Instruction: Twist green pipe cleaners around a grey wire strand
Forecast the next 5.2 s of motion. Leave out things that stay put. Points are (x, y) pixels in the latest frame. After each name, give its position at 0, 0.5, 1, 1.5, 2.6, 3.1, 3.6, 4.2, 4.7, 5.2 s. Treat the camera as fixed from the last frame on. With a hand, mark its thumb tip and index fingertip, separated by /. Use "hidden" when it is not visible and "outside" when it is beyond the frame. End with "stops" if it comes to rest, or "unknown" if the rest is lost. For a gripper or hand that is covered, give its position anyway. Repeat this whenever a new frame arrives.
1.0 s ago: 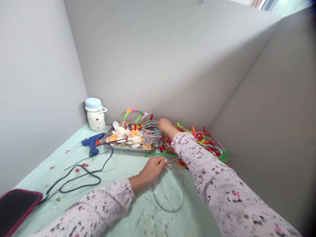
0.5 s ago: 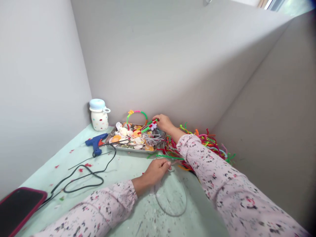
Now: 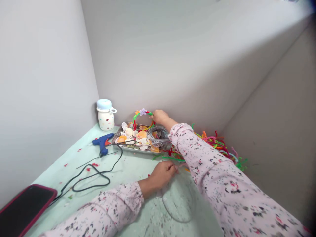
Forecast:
grey wire strand: (179, 222) (180, 221) (180, 221) (180, 220) (191, 157) (191, 155) (190, 154) (191, 154) (189, 157) (188, 158)
left hand: (176, 167)/(178, 175) (177, 167)/(179, 174) (176, 168)/(179, 174) (177, 166)/(178, 174) (178, 162)/(182, 168) (180, 168)/(180, 171) (178, 162)/(175, 169) (174, 158)/(170, 170) (178, 163)/(177, 170) (178, 162)/(177, 169)

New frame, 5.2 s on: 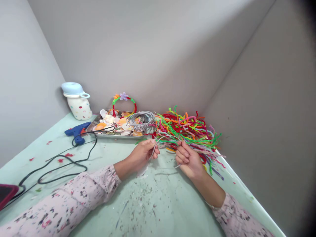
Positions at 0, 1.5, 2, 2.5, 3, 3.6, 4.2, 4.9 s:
grey wire strand: (167, 136) (169, 140) (169, 134) (164, 129) (165, 128) (165, 129) (165, 128) (162, 126)
left hand: (157, 141)/(157, 148) (151, 138)/(150, 147) (156, 141)/(158, 146) (150, 136)/(152, 140) stops
right hand: (182, 141)/(180, 144) (189, 139)/(189, 141) (182, 140)/(179, 142) (181, 143)/(177, 144) (181, 141)/(176, 143) (179, 142)/(177, 144) (181, 141)/(181, 143) (186, 141)/(187, 143)

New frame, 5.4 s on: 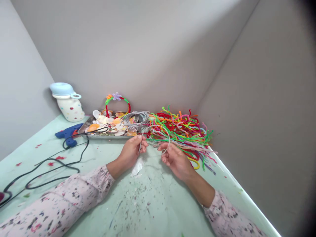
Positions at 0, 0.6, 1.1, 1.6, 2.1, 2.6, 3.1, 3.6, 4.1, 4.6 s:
grey wire strand: (156, 126) (154, 136) (154, 144) (154, 148) (164, 129) (163, 123) (150, 138) (150, 139) (151, 138) (153, 137)
left hand: (144, 137)/(146, 139) (145, 135)/(149, 142) (152, 145)/(154, 146) (156, 150)/(153, 154) (151, 142)/(154, 145) (154, 147)/(153, 151) (144, 133)/(152, 143) (148, 139)/(151, 142) (148, 139)/(150, 141) (145, 137)/(151, 138)
right hand: (168, 146)/(163, 147) (170, 144)/(166, 149) (165, 150)/(162, 154) (161, 153)/(158, 159) (178, 137)/(175, 141) (174, 140)/(171, 145) (163, 149)/(158, 157) (159, 157)/(157, 158) stops

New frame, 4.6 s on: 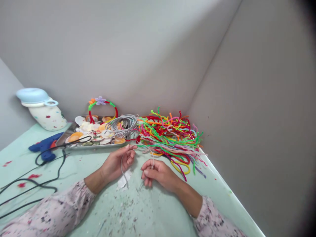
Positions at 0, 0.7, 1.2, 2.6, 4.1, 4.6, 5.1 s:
grey wire strand: (138, 145) (137, 146) (138, 143) (143, 146) (142, 148) (142, 150) (139, 152)
green pipe cleaner: hidden hidden hidden (168, 136) (189, 135) (183, 145) (167, 147)
left hand: (130, 145)/(137, 146) (133, 148)/(136, 149) (135, 150)/(136, 151) (141, 157)/(142, 162) (142, 158)/(143, 160) (139, 157)/(140, 146) (149, 178)/(152, 178)
right hand: (144, 170)/(143, 168) (170, 153)/(170, 151) (175, 148)/(176, 150) (168, 138)/(167, 135) (193, 138)/(189, 137) (183, 125)/(182, 126) (174, 128)/(174, 129)

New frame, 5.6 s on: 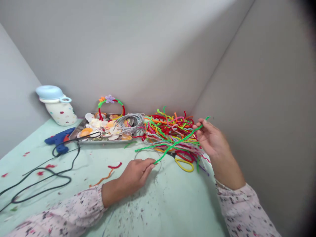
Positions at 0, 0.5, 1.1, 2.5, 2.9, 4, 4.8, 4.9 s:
green pipe cleaner: (181, 141) (181, 142) (188, 144) (171, 140) (174, 136) (169, 140) stops
left hand: (153, 166)/(156, 166) (152, 164)/(154, 164) (153, 164)/(154, 167) (149, 155)/(148, 164) (151, 158)/(147, 168) (150, 155)/(155, 163) (156, 164)/(151, 167) (155, 163)/(151, 167)
right hand: (203, 120)/(202, 121) (211, 120)/(210, 121) (221, 123)/(221, 125) (186, 128)/(180, 129) (164, 140)/(160, 143) (162, 143)/(163, 150) (158, 144)/(160, 152) (159, 144)/(162, 152)

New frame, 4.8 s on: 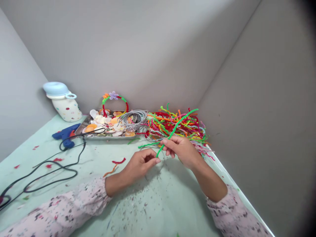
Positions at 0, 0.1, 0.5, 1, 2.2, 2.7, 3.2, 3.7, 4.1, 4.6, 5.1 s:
green pipe cleaner: (172, 134) (173, 134) (173, 136) (170, 138) (163, 155) (161, 152) (163, 158) (157, 158) (155, 161) (154, 162) (152, 159)
left hand: (160, 160)/(155, 163) (159, 159)/(155, 163) (162, 167)/(155, 169) (161, 160)/(158, 166) (164, 170)/(168, 170) (160, 157)/(164, 165) (163, 162)/(166, 171) (159, 157)/(163, 167) (159, 159)/(162, 170) (159, 159)/(163, 169) (157, 154)/(161, 163)
right hand: (163, 140)/(165, 148) (163, 140)/(166, 148) (164, 143)/(168, 151) (164, 142)/(167, 149) (162, 148)/(166, 154) (171, 136)/(170, 141) (177, 133)/(175, 137) (177, 132)/(176, 137) (179, 130)/(179, 136) (181, 129)/(182, 133) (184, 129)/(187, 138)

